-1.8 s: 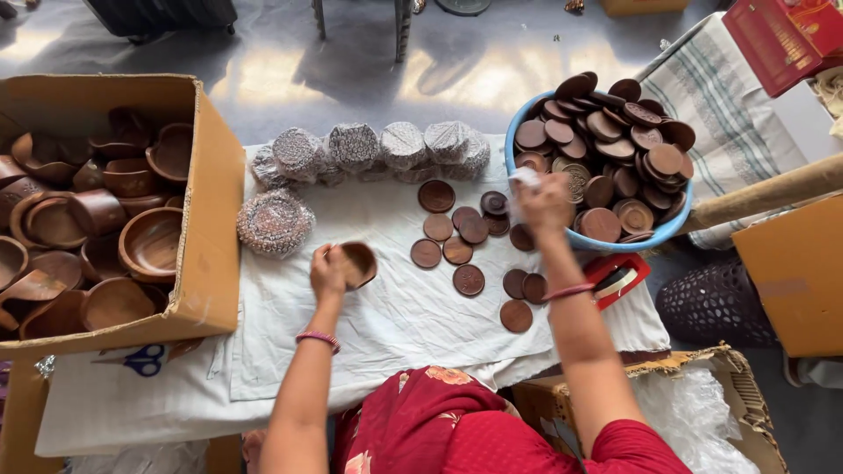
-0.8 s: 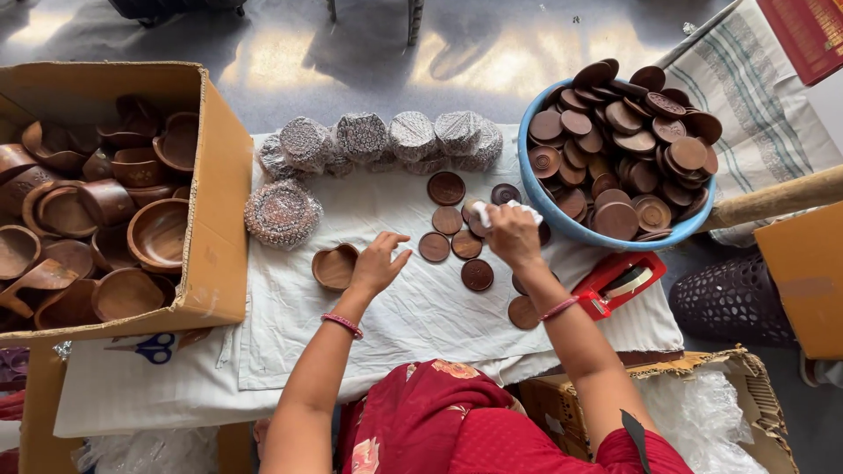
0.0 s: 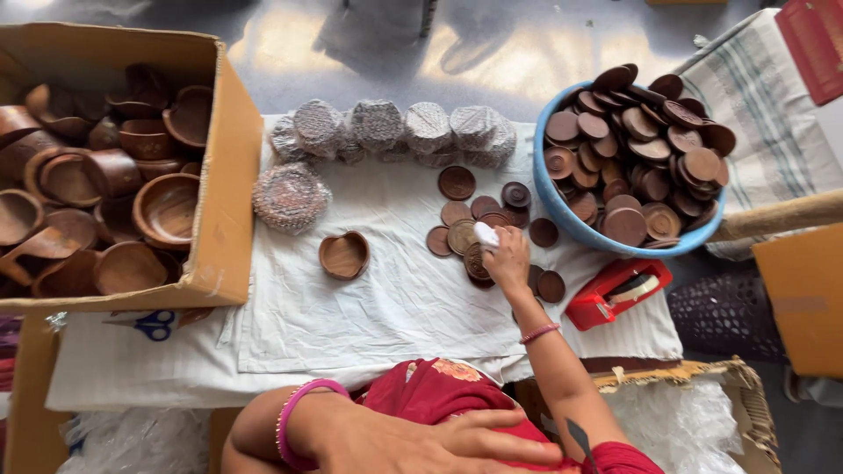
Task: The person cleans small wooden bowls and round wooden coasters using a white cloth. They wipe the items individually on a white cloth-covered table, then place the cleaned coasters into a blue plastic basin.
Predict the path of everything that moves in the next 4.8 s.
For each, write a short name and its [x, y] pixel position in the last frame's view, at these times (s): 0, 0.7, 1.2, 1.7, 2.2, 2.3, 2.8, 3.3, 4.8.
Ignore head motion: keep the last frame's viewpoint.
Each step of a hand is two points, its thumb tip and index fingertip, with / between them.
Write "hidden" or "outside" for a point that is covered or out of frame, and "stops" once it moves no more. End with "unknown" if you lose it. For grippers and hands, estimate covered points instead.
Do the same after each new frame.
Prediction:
white cloth: [486, 234] [522, 209] [453, 226] [425, 261] [419, 257] [420, 255] [428, 258] [429, 262] [423, 257]
large reddish wooden coaster: [495, 228] [490, 218] [433, 248] [412, 252] stops
left hand: outside outside [415, 228]/[431, 230] [391, 243]/[406, 242] [391, 244]/[406, 244] [392, 245]/[405, 242] [397, 244]/[409, 242] [396, 243]/[409, 242] [390, 243]/[406, 244]
right hand: [491, 249]/[499, 227] [504, 215]/[522, 214] [442, 233]/[442, 223] [405, 297]/[409, 260] [405, 296]/[404, 257] [409, 290]/[410, 251] [411, 287]/[415, 252] [410, 291]/[412, 257] [411, 282]/[405, 255]

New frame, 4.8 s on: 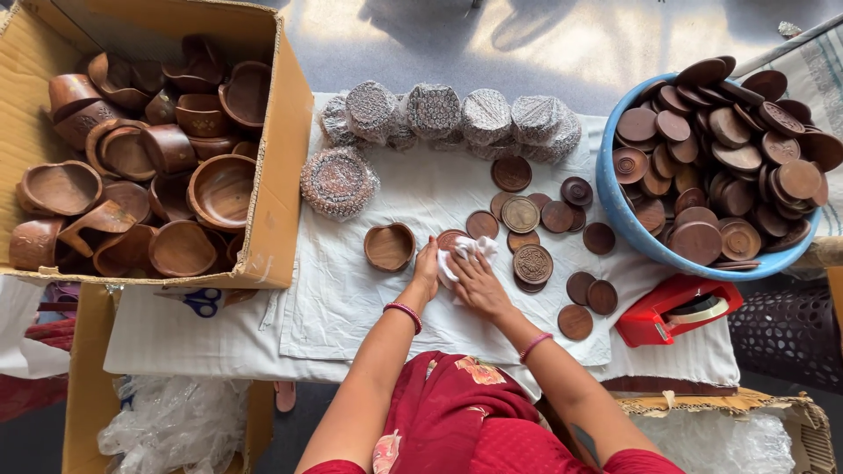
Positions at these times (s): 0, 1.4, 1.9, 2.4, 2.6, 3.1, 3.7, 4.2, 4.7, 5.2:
white cloth: [466, 254] [466, 251] [465, 212] [457, 245] [472, 239] [467, 241] [460, 242] [462, 243] [470, 240] [478, 266]
left hand: [430, 237]/[446, 237] [431, 234]/[452, 237] [461, 233]/[470, 231] [428, 226]/[454, 226] [431, 238]/[452, 230] [433, 238]/[452, 235] [431, 236]/[452, 236] [432, 236]/[454, 237] [427, 233]/[457, 234] [449, 239]/[454, 233]
right hand: [453, 280]/[448, 251] [448, 283]/[444, 250] [468, 208]/[471, 211] [450, 276]/[445, 249] [450, 273]/[459, 232] [443, 278]/[454, 235] [434, 278]/[443, 234] [436, 280]/[445, 236] [445, 274]/[456, 233] [482, 278]/[477, 262]

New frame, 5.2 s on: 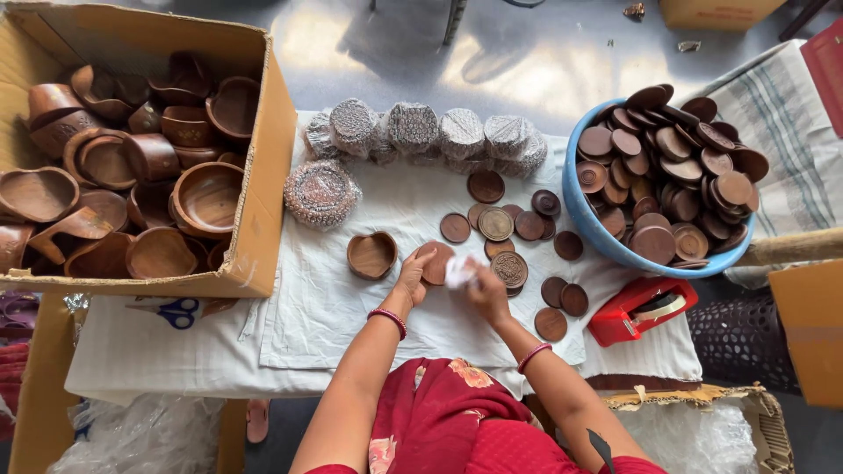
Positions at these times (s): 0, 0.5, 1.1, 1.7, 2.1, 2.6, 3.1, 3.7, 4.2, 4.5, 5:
white cloth: [460, 271] [434, 274] [435, 277] [451, 276] [451, 274] [515, 255] [449, 244] [449, 266] [447, 265] [453, 253] [456, 253]
large reddish wooden coaster: [436, 262] [421, 255] [425, 260] [370, 245] [378, 248] [438, 250] hidden hidden hidden hidden hidden
carved wooden coaster: [508, 270] [508, 270] [508, 270] [508, 270] [508, 270] hidden hidden [440, 260] [440, 262] hidden hidden
left hand: [432, 246]/[436, 241] [404, 241]/[433, 246] [407, 246]/[428, 248] [366, 229]/[359, 218] [382, 242]/[373, 219] [448, 280]/[453, 233] [426, 238]/[454, 243] [417, 248]/[437, 251] [418, 247]/[437, 252] [424, 247]/[438, 250] [434, 250]/[446, 254]
right hand: [464, 283]/[459, 267] [433, 307]/[426, 272] [438, 304]/[425, 282] [451, 296]/[442, 279] [451, 296]/[444, 278] [493, 273]/[507, 247] [437, 269]/[441, 244] [442, 292]/[434, 268] [445, 292]/[437, 269] [439, 275]/[437, 249] [440, 281]/[437, 257]

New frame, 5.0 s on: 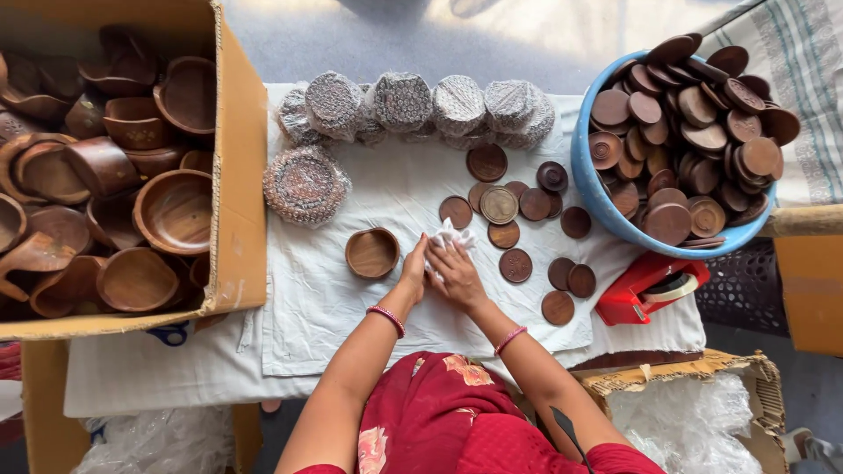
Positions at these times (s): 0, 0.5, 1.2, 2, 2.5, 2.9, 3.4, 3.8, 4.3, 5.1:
white cloth: [449, 242] [453, 240] [451, 267] [456, 236] [453, 237] [447, 245] [468, 250] [469, 247] [471, 236] [502, 209]
carved wooden coaster: hidden hidden [436, 248] [434, 240] [437, 244] [439, 247] [442, 251] [441, 253] [434, 254] [421, 256]
left hand: [425, 236]/[437, 238] [424, 236]/[432, 239] [416, 236]/[426, 237] [433, 230]/[426, 219] [399, 231]/[435, 229] [402, 232]/[433, 231] [431, 241]/[439, 235] [421, 237]/[440, 236] [445, 237]/[462, 238] [421, 276]/[438, 261]
right hand: [433, 273]/[429, 248] [437, 267]/[432, 246] [446, 295]/[436, 277] [455, 237]/[453, 225] [434, 260]/[434, 229] [434, 270]/[429, 241] [467, 244]/[465, 235] [441, 274]/[438, 247] [455, 253]/[453, 237] [476, 222]/[485, 192]

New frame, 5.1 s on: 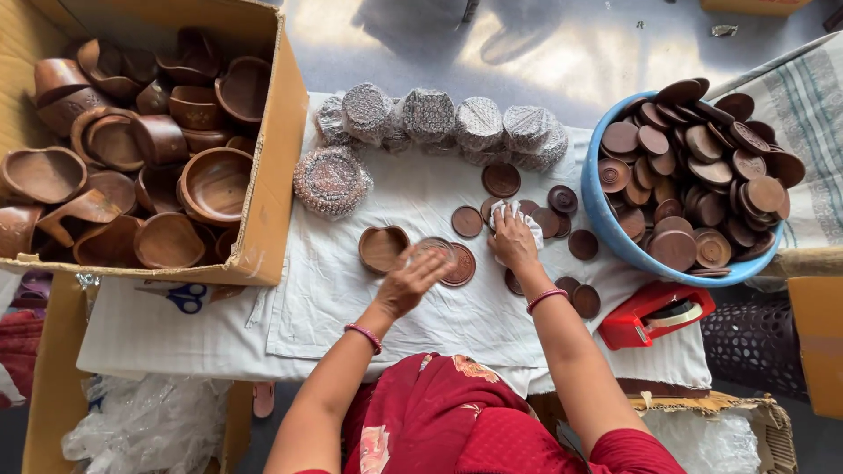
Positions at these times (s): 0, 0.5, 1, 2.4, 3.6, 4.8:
white cloth: [515, 224] [507, 244] [469, 249] [475, 249] [467, 246] [455, 261]
carved wooden coaster: [433, 257] [389, 247] stops
pale carved wooden coaster: [504, 215] [489, 243] hidden hidden hidden hidden
left hand: [431, 274]/[449, 260] [406, 267]/[406, 246] [449, 250]/[459, 251] [440, 242]/[451, 243] [430, 237]/[443, 243] [414, 237]/[451, 240]
right hand: [489, 234]/[500, 207] [498, 237]/[507, 230] [471, 263]/[470, 248] [445, 266]/[458, 232] [439, 269]/[447, 235] [429, 284]/[439, 249]

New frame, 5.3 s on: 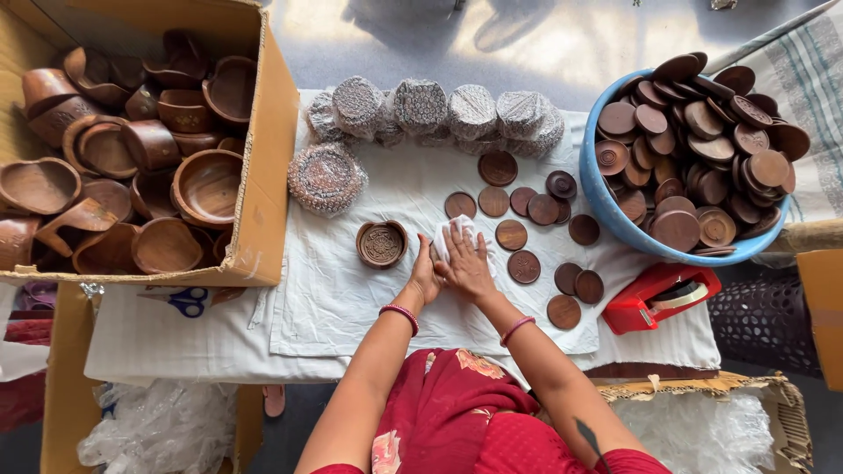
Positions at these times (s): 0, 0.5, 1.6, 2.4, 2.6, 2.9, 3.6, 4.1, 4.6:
white cloth: [460, 238] [459, 251] [461, 244] [473, 261] [499, 259] [591, 186] [659, 157] [645, 134] [658, 174]
pale carved wooden coaster: hidden hidden [461, 263] [380, 244] hidden hidden hidden hidden hidden
left hand: [419, 233]/[452, 236] [419, 229]/[450, 233] [459, 237]/[475, 241] [394, 238]/[373, 203] [411, 235]/[396, 206] [423, 253]/[416, 224] [406, 241]/[401, 214] stops
right hand: [437, 264]/[446, 230] [431, 269]/[434, 238] [469, 222]/[463, 220] [463, 268]/[465, 243] [502, 248]/[491, 231] [603, 198]/[598, 175] [631, 150]/[665, 131] [594, 142]/[629, 104] [653, 143]/[665, 133]

